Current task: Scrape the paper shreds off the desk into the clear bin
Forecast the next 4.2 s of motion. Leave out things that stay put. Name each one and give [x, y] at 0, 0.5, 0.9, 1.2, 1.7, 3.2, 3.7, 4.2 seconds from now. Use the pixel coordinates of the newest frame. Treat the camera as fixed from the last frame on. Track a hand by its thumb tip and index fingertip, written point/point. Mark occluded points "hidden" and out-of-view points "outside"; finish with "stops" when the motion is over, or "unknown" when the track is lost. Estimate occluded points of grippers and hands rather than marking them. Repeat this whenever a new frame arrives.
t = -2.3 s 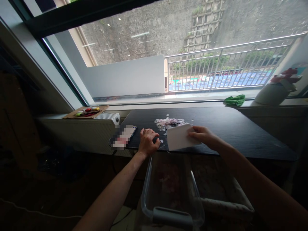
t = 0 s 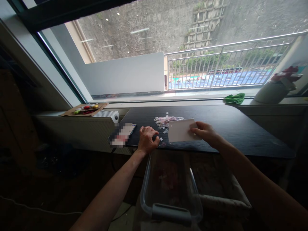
white plastic scraper: [182, 131] [183, 133] [181, 135] [175, 133] [180, 134] [182, 129] [219, 132] [221, 138]
small white paper scrap: [161, 139] [161, 139] [161, 139] [161, 139] [161, 139] [174, 141] [204, 147] [205, 151]
left hand: [157, 137]/[159, 136] [157, 137]/[159, 136] [157, 137]/[159, 136] [157, 137]/[159, 136] [157, 137]/[159, 136] [156, 136]/[158, 135] [160, 144]/[161, 139] [160, 145]/[160, 138]
right hand: [189, 130]/[188, 128] [190, 132]/[189, 130] [188, 133]/[187, 130] [184, 132]/[183, 129] [186, 134]/[185, 131] [191, 129]/[192, 128] [230, 131]/[230, 130] [229, 137]/[228, 135]

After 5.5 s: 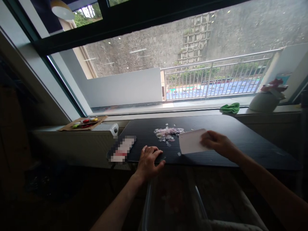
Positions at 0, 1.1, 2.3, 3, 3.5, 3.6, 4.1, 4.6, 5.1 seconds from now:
white plastic scraper: [193, 142] [190, 152] [180, 138] [175, 141] [179, 142] [180, 139] [179, 139] [179, 140] [183, 142]
small white paper scrap: [179, 154] [179, 154] hidden hidden [164, 153] [164, 161] stops
left hand: [163, 161]/[162, 153] [162, 161]/[162, 153] [158, 151]/[159, 150] [158, 151]/[158, 149] [159, 153]/[162, 150] [160, 153]/[163, 151] [161, 153]/[162, 147] [159, 150]/[160, 147] [160, 152]/[160, 149]
right hand: [199, 140]/[200, 140] [199, 150]/[198, 149] [186, 140]/[188, 138] [183, 143]/[183, 140] [188, 142]/[187, 140] [188, 141]/[187, 139] [187, 141]/[186, 138] [186, 143]/[186, 133] [191, 141]/[190, 133]

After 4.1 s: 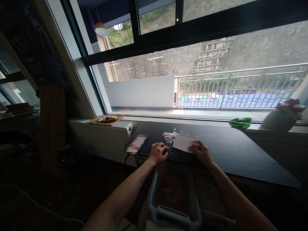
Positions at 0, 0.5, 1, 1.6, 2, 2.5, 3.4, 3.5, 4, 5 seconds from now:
white plastic scraper: [185, 143] [185, 144] [188, 147] [186, 148] [183, 147] [182, 148] [184, 145] [184, 146] stops
small white paper scrap: [171, 153] [171, 153] [171, 153] [171, 153] [171, 153] [171, 153] [171, 153] [171, 153] [170, 158] [173, 160]

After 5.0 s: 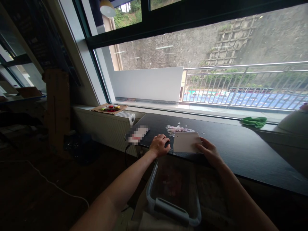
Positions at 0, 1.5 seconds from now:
white plastic scraper: [186, 142] [197, 135]
right hand: [195, 143]/[194, 138] [202, 137]/[204, 136]

